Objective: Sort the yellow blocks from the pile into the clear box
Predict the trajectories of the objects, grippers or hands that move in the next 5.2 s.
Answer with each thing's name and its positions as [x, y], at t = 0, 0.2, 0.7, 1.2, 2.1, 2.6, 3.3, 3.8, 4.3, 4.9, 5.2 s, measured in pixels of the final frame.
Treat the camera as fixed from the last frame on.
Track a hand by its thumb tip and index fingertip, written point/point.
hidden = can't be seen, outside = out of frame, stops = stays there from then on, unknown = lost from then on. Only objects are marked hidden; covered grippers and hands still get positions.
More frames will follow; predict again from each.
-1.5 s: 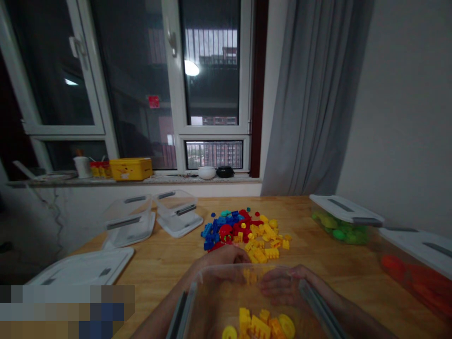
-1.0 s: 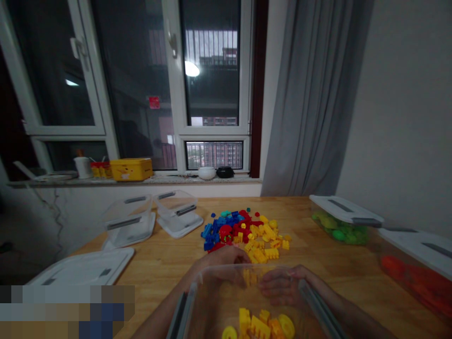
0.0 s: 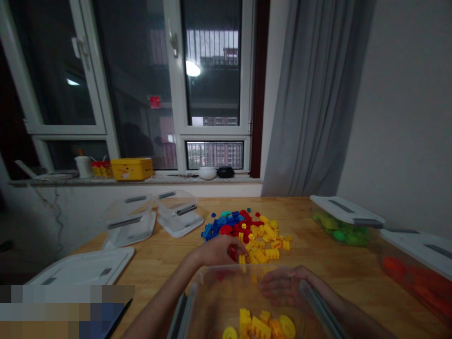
yellow studded brick: [242, 263] [243, 261] [246, 253] [250, 251] [264, 282] hidden hidden hidden hidden hidden hidden
left hand: [238, 272]/[245, 256] [239, 269]/[245, 254] [242, 264]/[247, 245] [247, 263]/[252, 242] [263, 301]/[273, 270] [270, 274]/[273, 247] [222, 287]/[229, 260] [203, 300]/[223, 263] [198, 303]/[224, 260] [196, 306]/[222, 265] [197, 305]/[222, 265]
right hand: [287, 273]/[266, 283] [288, 274]/[266, 282] [286, 274]/[266, 282] [288, 274]/[266, 281] [287, 275]/[269, 280] [289, 273]/[268, 283] [286, 273]/[265, 280] [279, 235]/[270, 241] [275, 215]/[277, 213] [271, 225]/[271, 222] [269, 224]/[270, 224]

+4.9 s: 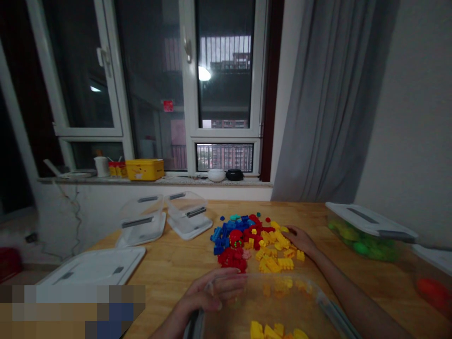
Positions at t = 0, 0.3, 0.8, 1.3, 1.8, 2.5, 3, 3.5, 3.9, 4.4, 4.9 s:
yellow plastic egg: [284, 230] [285, 229] [288, 226] [285, 208] [287, 202] [301, 269] outside stops
right hand: [283, 231]/[283, 228] [282, 230]/[283, 230] [283, 228]/[284, 231] [280, 212]/[280, 213] [279, 209]/[273, 201] [300, 294]/[271, 253] [287, 231]/[273, 223] [284, 215]/[280, 210] [279, 231]/[276, 225] [278, 231]/[278, 230] [279, 231]/[279, 230]

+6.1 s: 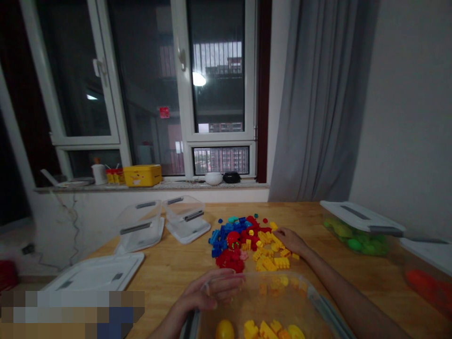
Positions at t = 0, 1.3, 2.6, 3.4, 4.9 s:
long yellow wheeled block: [277, 239] [276, 237] [276, 233] [274, 228] [250, 250]
left hand: [213, 304]/[228, 274] [212, 304]/[228, 274] [207, 311]/[231, 274] stops
right hand: [274, 232]/[275, 237] [275, 236]/[278, 234] [278, 235]/[278, 230] [281, 231]/[277, 224] [258, 257]/[252, 243]

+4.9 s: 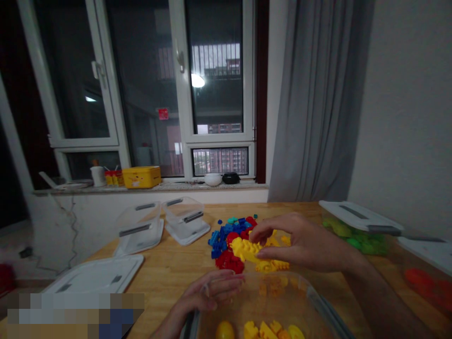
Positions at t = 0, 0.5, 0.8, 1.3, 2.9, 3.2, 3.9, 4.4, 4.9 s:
long yellow wheeled block: [249, 250] [256, 298] hidden hidden hidden hidden hidden hidden hidden
thin yellow stick piece: hidden hidden hidden hidden hidden [291, 227] [273, 221] [268, 241] [270, 259]
right hand: [257, 258]/[251, 243] [264, 288]/[253, 262] [263, 232]/[260, 229] [280, 218]/[281, 221] unknown

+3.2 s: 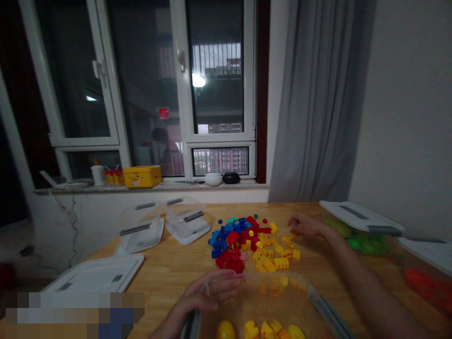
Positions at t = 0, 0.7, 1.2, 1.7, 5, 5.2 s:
thin yellow stick piece: [291, 227] [274, 221] [268, 241] [271, 259] hidden hidden
left hand: [210, 309]/[228, 274] [205, 314]/[230, 275] [208, 314]/[229, 274] [206, 317]/[230, 275] [212, 311]/[229, 273] [210, 313]/[230, 275]
right hand: [295, 232]/[289, 227] [270, 230]/[265, 224] [267, 260]/[258, 249] [276, 279]/[264, 262] unknown

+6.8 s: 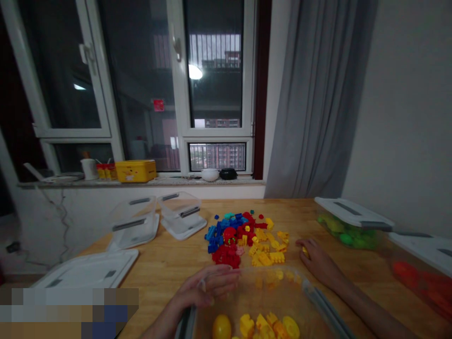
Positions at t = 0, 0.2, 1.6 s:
small yellow block: [304, 250] [304, 250] [283, 275]
left hand: [204, 308]/[226, 270] [203, 312]/[227, 270] [207, 299]/[226, 271]
right hand: [302, 251]/[297, 245] [301, 250]/[297, 243] [287, 276]/[276, 265]

